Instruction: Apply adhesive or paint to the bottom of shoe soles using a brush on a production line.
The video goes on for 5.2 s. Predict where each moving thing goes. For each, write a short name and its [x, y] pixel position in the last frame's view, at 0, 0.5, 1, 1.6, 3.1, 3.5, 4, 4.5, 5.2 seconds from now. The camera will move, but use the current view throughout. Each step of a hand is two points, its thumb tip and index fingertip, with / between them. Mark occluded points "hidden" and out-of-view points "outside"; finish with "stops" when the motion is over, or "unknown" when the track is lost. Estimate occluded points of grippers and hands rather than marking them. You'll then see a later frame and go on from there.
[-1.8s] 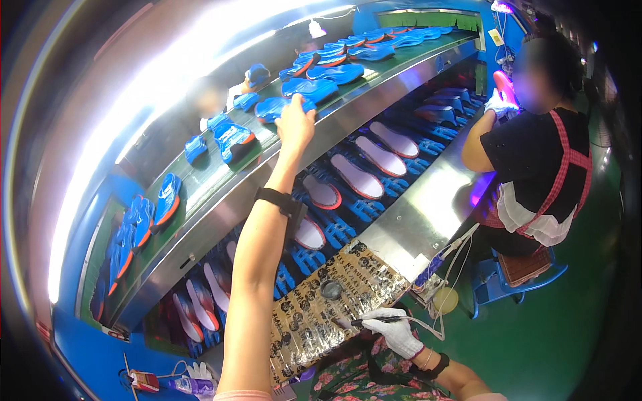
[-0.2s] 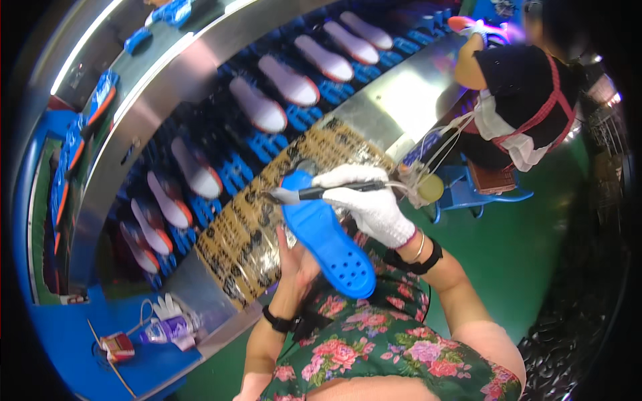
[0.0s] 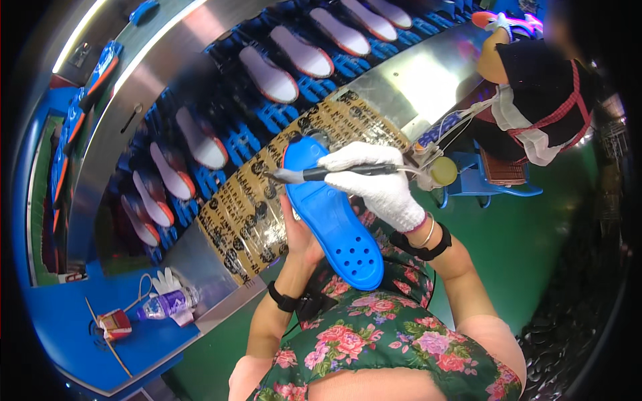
blue shoe sole with orange edge: [329, 214] [315, 207] [300, 211] [287, 207] [256, 193] [267, 195] [280, 192] [245, 216] [278, 208]
black glue brush with feed tube: [326, 173] [320, 156] [309, 181] [310, 197] [319, 256] [323, 266] [325, 244] [319, 201] [292, 192]
left hand: [276, 197]/[331, 182] [260, 206]/[312, 176] [257, 209]/[288, 175] [242, 205]/[280, 178] [212, 198]/[264, 166] [217, 182]/[282, 163] [235, 171]/[293, 166] [213, 224]/[238, 197] [249, 232]/[304, 198]
right hand: [333, 182]/[329, 165] [320, 168]/[316, 156] [312, 196]/[303, 187] [319, 211]/[314, 199] [319, 263]/[314, 255] [329, 273]/[322, 269] [321, 252]/[315, 246] [324, 200]/[321, 192] [299, 201]/[295, 187]

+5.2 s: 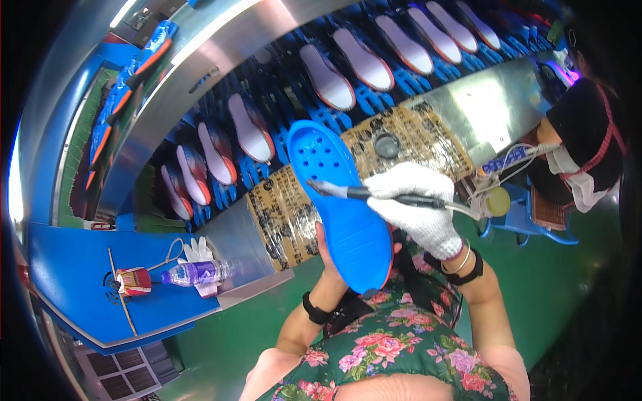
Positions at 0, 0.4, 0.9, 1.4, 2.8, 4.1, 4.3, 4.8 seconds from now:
blue shoe sole with orange edge: [341, 206] [352, 211] [340, 201] [327, 187] [331, 166] [372, 192] [367, 192] [353, 171]
black glue brush with feed tube: [371, 194] [363, 175] [353, 207] [369, 211] [370, 245] [361, 258] [365, 269] [362, 268]
left hand: [306, 223]/[370, 201] [328, 233]/[371, 205] [321, 221]/[358, 199] [300, 204]/[339, 172] [297, 181]/[355, 160] [331, 177]/[375, 197] [326, 180]/[373, 196] [315, 169]/[370, 173]
right hand: [375, 205]/[375, 190] [368, 197]/[360, 180] [358, 222]/[351, 212] [369, 221]/[369, 213] [373, 258]/[368, 252] [378, 279]/[364, 274] [376, 284]/[373, 276] [359, 275]/[357, 268]

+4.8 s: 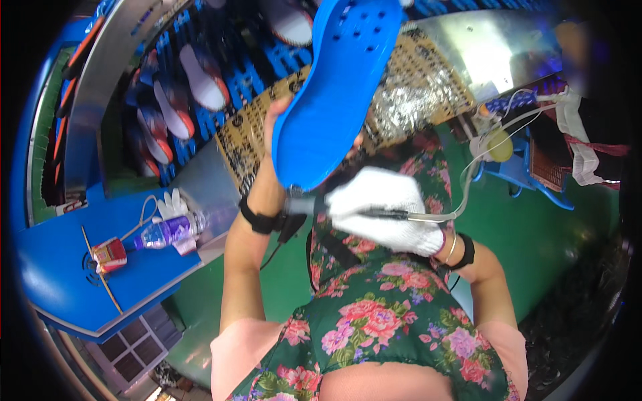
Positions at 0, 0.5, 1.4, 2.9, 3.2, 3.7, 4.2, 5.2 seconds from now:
blue shoe sole with orange edge: [334, 92] [346, 120] hidden hidden hidden hidden hidden hidden
blue shoe sole with orange edge: hidden hidden hidden hidden hidden [335, 97] [367, 136] [351, 129]
black glue brush with feed tube: [346, 210] [415, 54] [432, 123] [430, 129] [432, 126] [469, 97] [400, 109] [378, 130]
left hand: [284, 89]/[355, 94] [304, 118]/[374, 120] unknown
right hand: [343, 219]/[340, 211] [415, 72]/[415, 59] [438, 126]/[438, 116] [430, 130]/[427, 123] [431, 129]/[428, 119] [479, 100]/[475, 86] [400, 120]/[399, 98] [376, 147]/[375, 128]

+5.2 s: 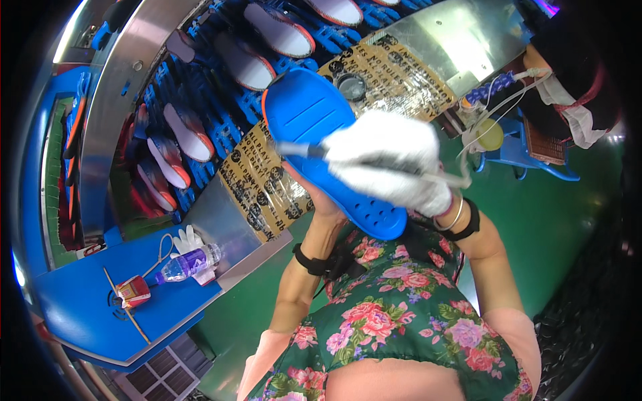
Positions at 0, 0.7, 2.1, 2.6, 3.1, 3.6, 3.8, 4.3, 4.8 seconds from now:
blue shoe sole with orange edge: [326, 155] [317, 157] [293, 153] [306, 139] [298, 144] [303, 139] [302, 141] [319, 148] [312, 136]
black glue brush with feed tube: [341, 154] [345, 179] [354, 199] [347, 179] [358, 195] [365, 200] [362, 213] [356, 210] [360, 190]
left hand: [278, 165]/[319, 124] [271, 173]/[307, 140] [231, 173]/[295, 137] [250, 153]/[320, 123] [246, 160]/[312, 128] [239, 151]/[305, 120] [238, 143]/[308, 116] [264, 120]/[341, 120] [272, 114]/[327, 109]
right hand: [343, 170]/[337, 154] [349, 192]/[345, 183] [354, 215]/[349, 205] [345, 193]/[339, 185] [361, 200]/[358, 193] [365, 213]/[361, 207] [363, 225]/[361, 216] [360, 219]/[355, 216] [367, 191]/[360, 184]

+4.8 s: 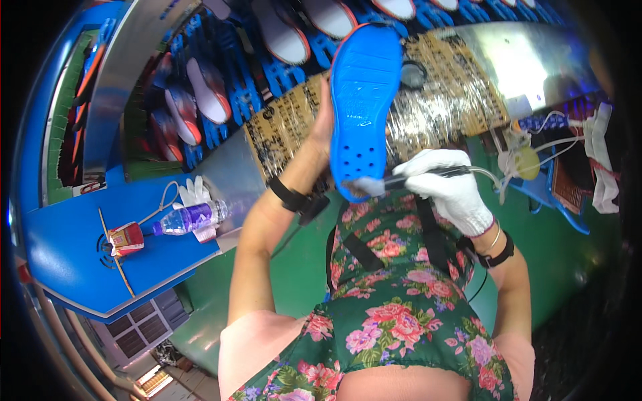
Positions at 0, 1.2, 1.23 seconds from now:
blue shoe sole with orange edge: [362, 110] [371, 143] [373, 144]
black glue brush with feed tube: [404, 180] [404, 101] [404, 100]
left hand: [322, 76]/[379, 86] [321, 160]/[394, 140] [321, 162]/[392, 141]
right hand: [412, 183]/[405, 173] [409, 123]/[407, 104] [408, 126]/[404, 105]

